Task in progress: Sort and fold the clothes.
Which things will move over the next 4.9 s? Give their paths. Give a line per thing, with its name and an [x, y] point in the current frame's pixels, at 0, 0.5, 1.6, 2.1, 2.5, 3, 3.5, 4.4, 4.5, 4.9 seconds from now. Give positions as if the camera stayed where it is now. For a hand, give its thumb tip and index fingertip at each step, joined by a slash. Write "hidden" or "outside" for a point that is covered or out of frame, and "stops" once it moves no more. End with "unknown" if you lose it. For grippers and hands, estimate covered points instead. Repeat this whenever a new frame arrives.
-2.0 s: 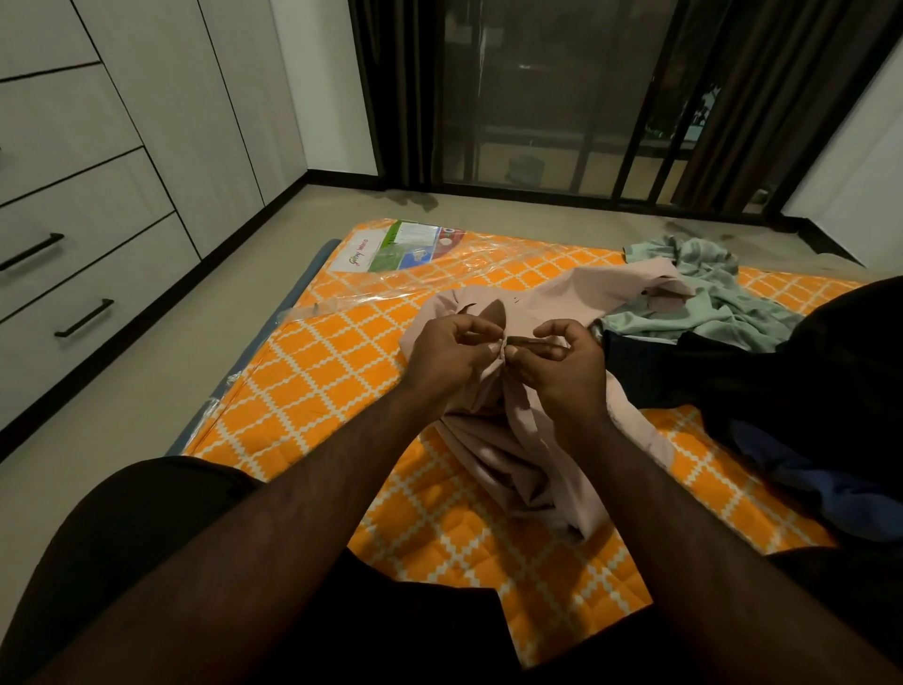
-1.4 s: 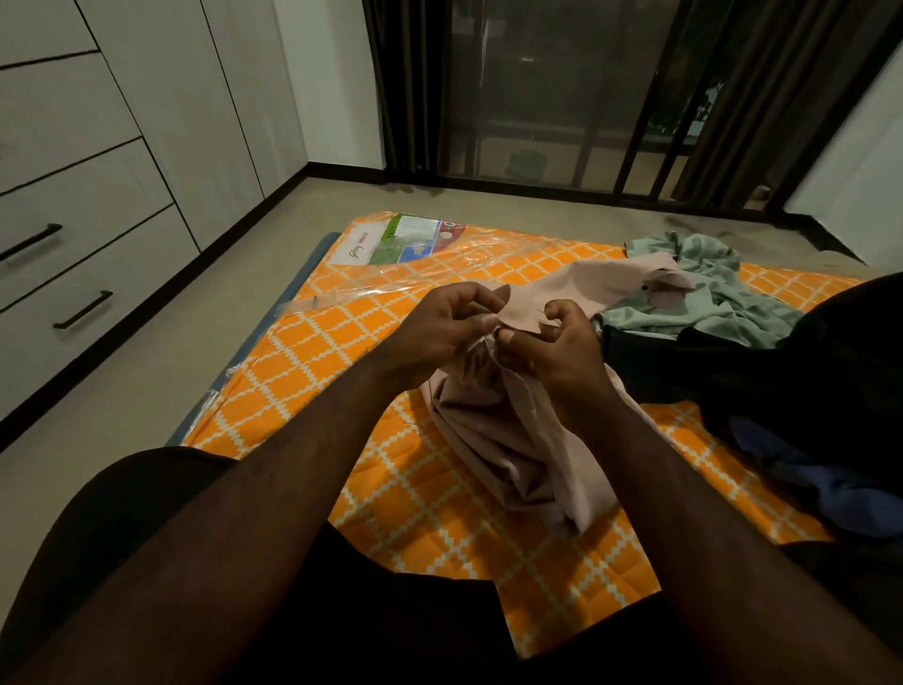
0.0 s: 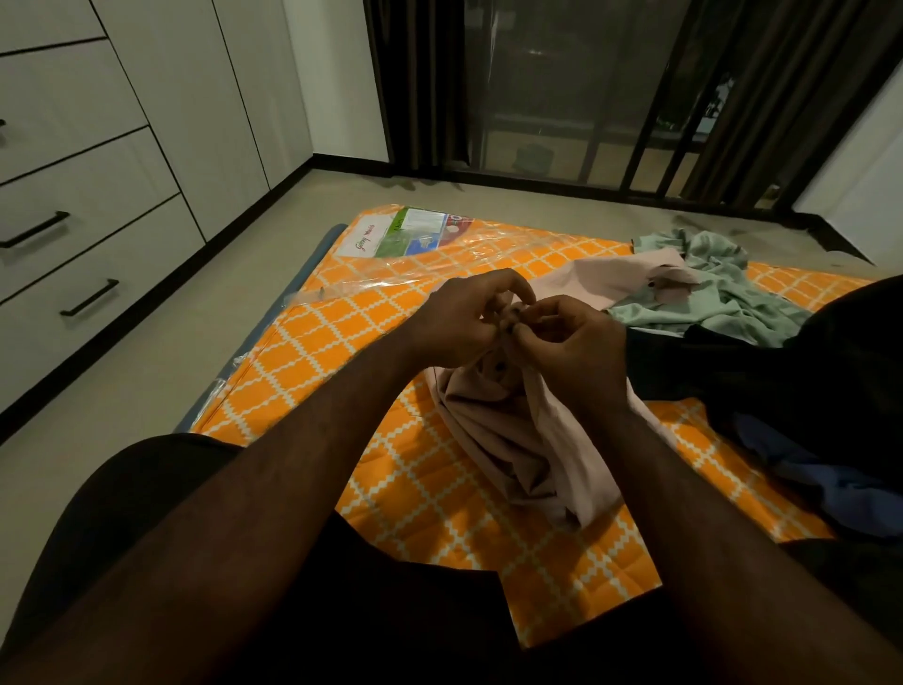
left hand: [505, 326]/[527, 299] [527, 273]/[512, 280] [527, 330]/[523, 303] [526, 305]/[521, 316] [505, 332]/[502, 318] [503, 357]/[510, 316] [509, 351]/[519, 313] [509, 342]/[510, 322] [509, 342]/[509, 321] [508, 347]/[496, 317]
right hand: [518, 321]/[526, 306] [568, 296]/[585, 315] [569, 282]/[564, 279] [586, 294]/[587, 279] [521, 358]/[530, 314] [540, 361]/[531, 352] [528, 372]/[541, 344] [522, 359]/[535, 339] [522, 357]/[536, 339] [517, 357]/[527, 347]

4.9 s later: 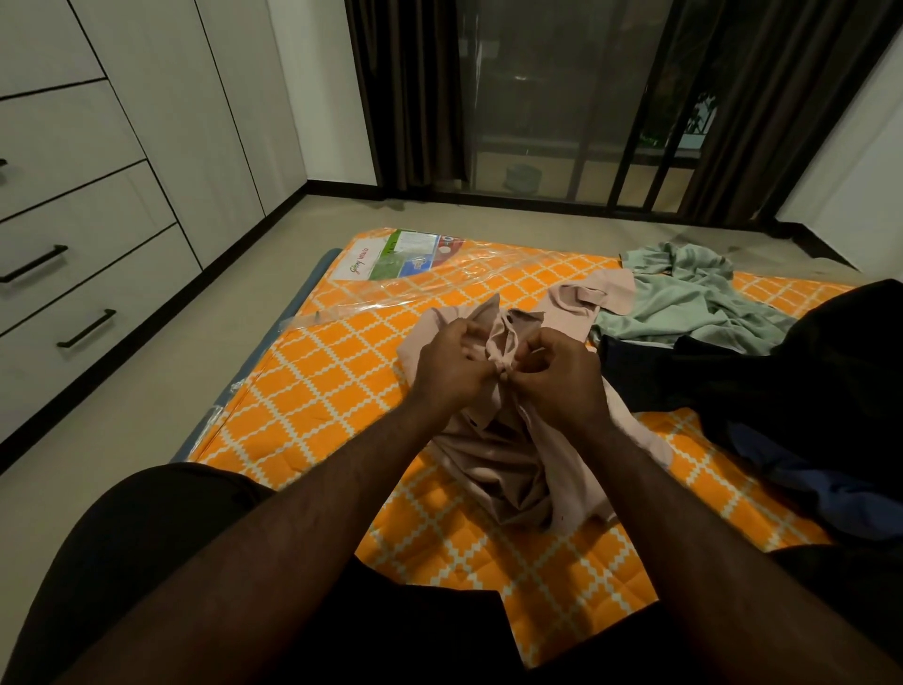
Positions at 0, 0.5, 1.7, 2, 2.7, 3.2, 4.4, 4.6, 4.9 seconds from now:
pale pink button-up shirt: [514, 407] [514, 408] [514, 409] [514, 408] [517, 406] [517, 407] [517, 402] [520, 401] [519, 385]
left hand: [500, 364]/[488, 335] [499, 367]/[506, 304] [514, 368]/[512, 358] [501, 365]/[507, 360] [492, 363]/[500, 357] [497, 334]/[488, 341] [491, 388]/[501, 356] [500, 385]/[506, 349] [518, 351]/[517, 314]
right hand: [509, 374]/[518, 364] [510, 378]/[521, 373] [500, 371]/[496, 359] [499, 372]/[501, 367] [513, 358]/[515, 345] [522, 352]/[539, 352] [522, 357]/[549, 367] [536, 442]/[558, 425] [528, 360]/[527, 366]

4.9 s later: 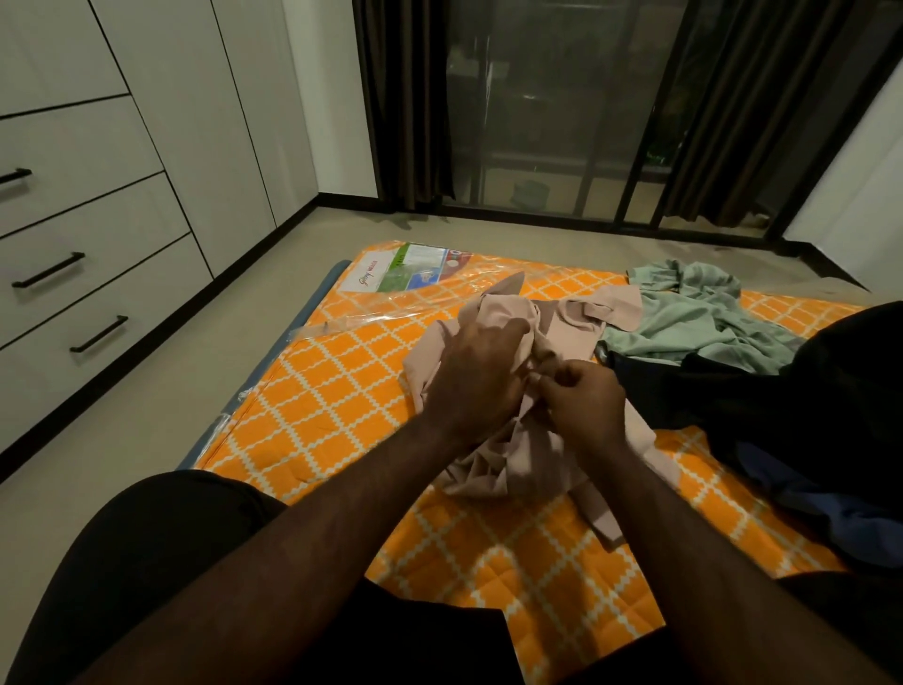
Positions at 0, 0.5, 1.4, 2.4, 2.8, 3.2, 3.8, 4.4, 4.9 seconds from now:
left hand: [525, 366]/[524, 329] [512, 387]/[521, 364] [506, 390]/[513, 377] [504, 384]/[497, 371] [503, 384]/[501, 373] [506, 386]/[502, 376] [504, 388]/[495, 374] [503, 391]/[494, 382] [510, 381]/[509, 356]
right hand: [535, 375]/[533, 381] [529, 386]/[536, 395] [521, 386]/[523, 380] [527, 389]/[519, 384] [521, 395]/[513, 387] [525, 395]/[516, 388] [519, 384]/[523, 371] [513, 396]/[523, 378] [519, 386]/[530, 371]

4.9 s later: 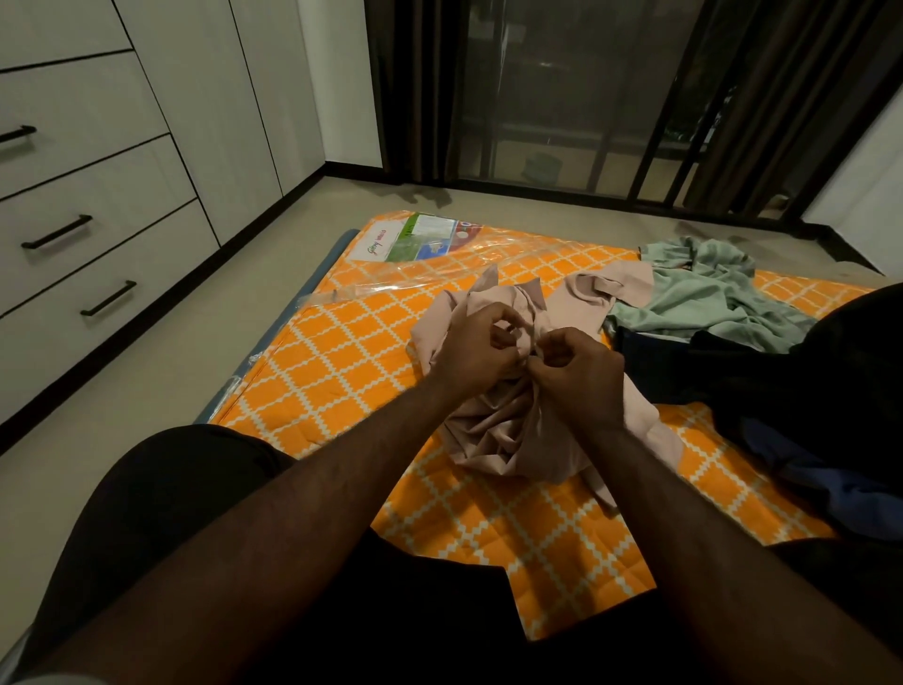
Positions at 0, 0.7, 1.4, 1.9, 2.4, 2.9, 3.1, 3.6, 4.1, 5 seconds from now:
left hand: [520, 349]/[519, 324] [522, 354]/[515, 351] [525, 361]/[510, 360] [527, 340]/[524, 333] [510, 368]/[514, 349] [511, 371]/[518, 351] [500, 376]/[513, 354] [513, 368]/[504, 358] [535, 362]/[531, 343] [516, 378]/[520, 378]
right hand: [529, 355]/[540, 340] [537, 361]/[545, 353] [536, 356]/[548, 347] [542, 351]/[555, 344] [527, 368]/[542, 333] [565, 334]/[583, 320] [541, 345]/[546, 340] [537, 375]/[538, 385] [546, 342]/[540, 330] [561, 364]/[566, 349]

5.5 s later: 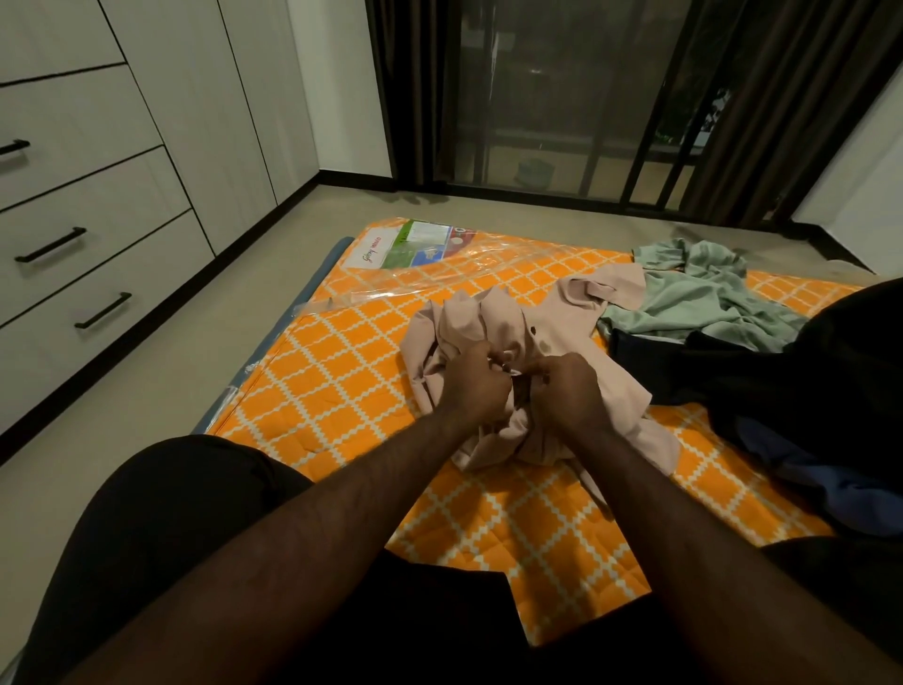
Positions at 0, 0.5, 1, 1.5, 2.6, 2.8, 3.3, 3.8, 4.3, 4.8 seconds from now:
left hand: [493, 372]/[502, 360] [508, 375]/[516, 367] [518, 385]/[523, 375] [521, 374]/[519, 364] [515, 372]/[511, 368] [517, 372]/[507, 347] [505, 390]/[541, 335] [511, 378]/[517, 370] [509, 374]/[514, 370] [511, 367]/[512, 362]
right hand: [542, 380]/[521, 374] [546, 385]/[529, 368] [527, 371]/[521, 359] [534, 369]/[531, 360] [527, 377]/[533, 360] [528, 373]/[536, 360] [524, 365]/[532, 360] [522, 379]/[536, 365] [535, 384]/[535, 367] [525, 374]/[537, 356]

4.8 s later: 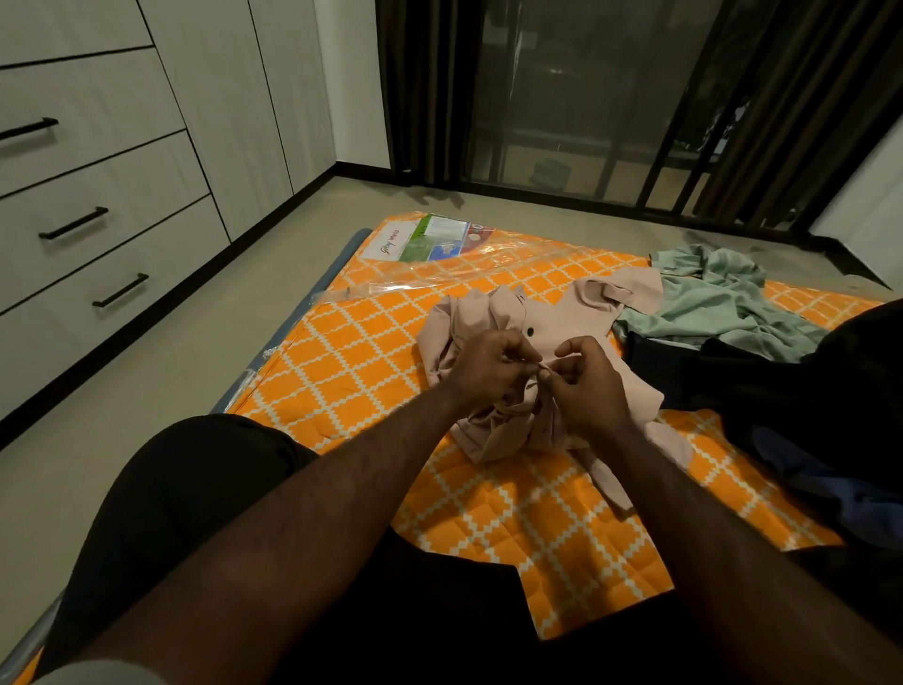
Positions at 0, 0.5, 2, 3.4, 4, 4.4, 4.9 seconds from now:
left hand: [530, 363]/[532, 359] [527, 360]/[535, 357] [544, 358]/[526, 357] [526, 378]/[537, 362] [563, 377]/[558, 337] [544, 374]/[548, 346] [525, 347]/[513, 332]
right hand: [544, 371]/[557, 354] [544, 369]/[544, 363] [547, 367]/[557, 350] [573, 338]/[573, 322] [566, 349]/[575, 312] [549, 372]/[559, 311] [537, 387]/[549, 383]

